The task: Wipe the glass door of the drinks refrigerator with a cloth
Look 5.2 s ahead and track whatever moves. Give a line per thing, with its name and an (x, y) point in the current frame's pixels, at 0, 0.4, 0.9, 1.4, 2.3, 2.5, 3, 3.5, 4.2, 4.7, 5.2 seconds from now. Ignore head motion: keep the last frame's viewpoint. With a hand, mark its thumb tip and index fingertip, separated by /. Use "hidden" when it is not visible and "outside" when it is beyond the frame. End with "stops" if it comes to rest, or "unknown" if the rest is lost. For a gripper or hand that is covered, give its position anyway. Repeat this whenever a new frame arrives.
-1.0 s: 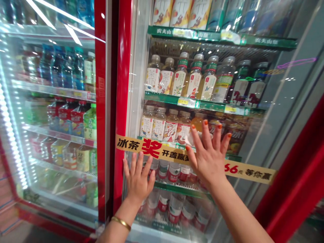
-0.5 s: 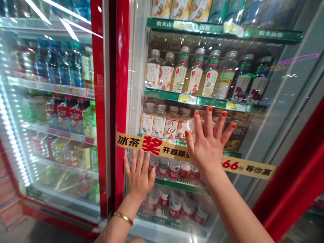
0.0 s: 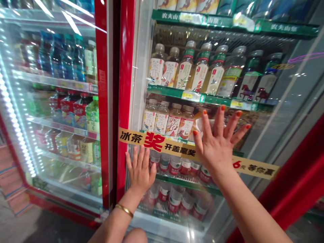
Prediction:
white wiping cloth: (207, 126) (203, 156) (209, 177) (211, 184) (192, 182) (244, 186) (248, 187) (244, 186) (190, 181) (183, 186) (192, 167)
left hand: (153, 163)/(149, 151) (154, 163)/(149, 151) (153, 164)/(148, 151) (179, 165)/(184, 153) stops
right hand: (188, 138)/(197, 118) (194, 160)/(198, 146) (200, 178)/(209, 166) (202, 183)/(210, 173) (192, 184)/(197, 173) (228, 186)/(248, 181) (232, 186)/(254, 182) (227, 186)/(248, 181) (187, 184)/(196, 173) (181, 190)/(189, 179) (190, 170)/(197, 155)

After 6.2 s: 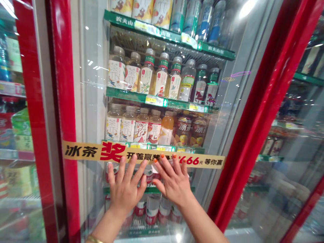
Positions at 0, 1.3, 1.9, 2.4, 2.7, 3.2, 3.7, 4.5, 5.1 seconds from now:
white wiping cloth: (161, 169) (186, 114) (125, 150) (119, 153) (169, 122) (187, 152) (193, 182) (151, 199) (175, 198)
left hand: (146, 176)/(147, 163) (128, 181)/(120, 167) (118, 185)/(110, 174) (117, 185)/(109, 174) (118, 185)/(110, 173) (118, 185)/(110, 173) (136, 184)/(133, 172) stops
right hand: (159, 175)/(161, 158) (172, 128)/(178, 106) (121, 157)/(109, 139) (116, 161)/(104, 143) (160, 135)/(161, 115) (177, 162)/(180, 147) (180, 190)/(189, 178) (152, 202)/(160, 188) (161, 203)/(174, 190)

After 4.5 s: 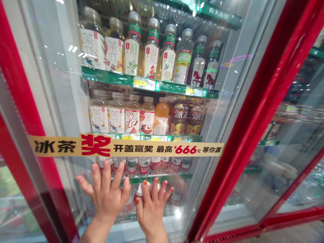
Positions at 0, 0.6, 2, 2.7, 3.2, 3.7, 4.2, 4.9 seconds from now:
white wiping cloth: (147, 190) (171, 187) (160, 164) (184, 91) (143, 119) (91, 164) (107, 175) (94, 167)
left hand: (128, 177)/(123, 166) (128, 177)/(123, 166) (129, 177)/(121, 167) (129, 177)/(122, 167) (102, 191)/(87, 179) (83, 189)/(76, 159) (125, 171)/(110, 153) (121, 169)/(90, 156)
right hand: (148, 193)/(156, 178) (157, 193)/(170, 180) (151, 174)/(147, 154) (167, 111)/(174, 84) (128, 137)/(119, 112) (88, 189)/(66, 162) (175, 163)/(183, 147) (177, 161)/(182, 147)

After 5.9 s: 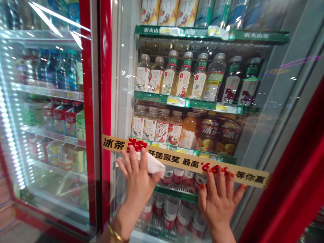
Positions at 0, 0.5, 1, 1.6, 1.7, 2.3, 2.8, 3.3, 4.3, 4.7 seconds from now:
white wiping cloth: (146, 163) (148, 177) (145, 174) (122, 162) (129, 155) (156, 157) (163, 154) (166, 151) (236, 169) (265, 177)
left hand: (158, 170)/(140, 150) (155, 181)/(147, 164) (163, 180)/(156, 163) (147, 165)/(124, 150) (153, 161)/(127, 144) (178, 169)/(161, 144) (177, 161)/(169, 140) (185, 157)/(179, 135) (200, 209)/(217, 197) (171, 168)/(176, 154)
right hand: (201, 183)/(209, 171) (201, 182)/(210, 171) (201, 183)/(209, 172) (202, 183)/(209, 173) (202, 183)/(209, 173) (203, 183)/(213, 172) (204, 189)/(217, 179) (209, 193)/(220, 182) (199, 227)/(210, 211) (223, 186)/(252, 180)

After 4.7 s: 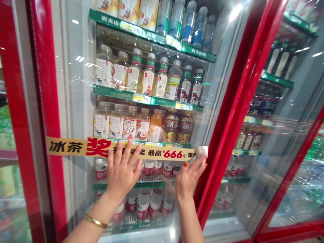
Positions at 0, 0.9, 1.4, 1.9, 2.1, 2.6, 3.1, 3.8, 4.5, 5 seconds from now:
white wiping cloth: (202, 153) (192, 130) (196, 152) (189, 155) (143, 184) (142, 185) (137, 189) (131, 168) (105, 150) (97, 170)
left hand: (138, 162)/(140, 147) (141, 160)/(140, 146) (115, 171)/(108, 157) (111, 173)/(105, 161) (112, 174)/(105, 161) unknown
right hand: (179, 167)/(195, 157) (177, 149)/(189, 135) (175, 168)/(189, 157) (168, 172)/(181, 161) (139, 191)/(137, 179) (136, 195)/(134, 181) (129, 201)/(125, 187) (122, 177)/(115, 165) (96, 166)/(83, 151) (87, 188)/(73, 173)

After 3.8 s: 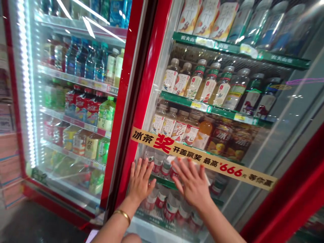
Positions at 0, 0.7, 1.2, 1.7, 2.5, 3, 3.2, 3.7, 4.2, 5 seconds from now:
white wiping cloth: (186, 168) (167, 145) (158, 160) (251, 175) (265, 197) (253, 186) (253, 183) (252, 166) (260, 162) (211, 193)
left hand: (153, 176)/(152, 163) (154, 181)/(148, 169) (155, 184)/(148, 173) (176, 178)/(180, 166) (186, 175)/(192, 164) (186, 175)/(192, 164) (186, 175)/(192, 164) (183, 169)/(187, 156) stops
right hand: (177, 173)/(173, 160) (158, 156)/(153, 142) (149, 171)/(144, 156) (219, 181)/(242, 176) (230, 194)/(255, 194) (219, 187)/(244, 183) (222, 184)/(247, 179) (216, 173)/(238, 160) (229, 173)/(254, 162) (197, 199)/(204, 188)

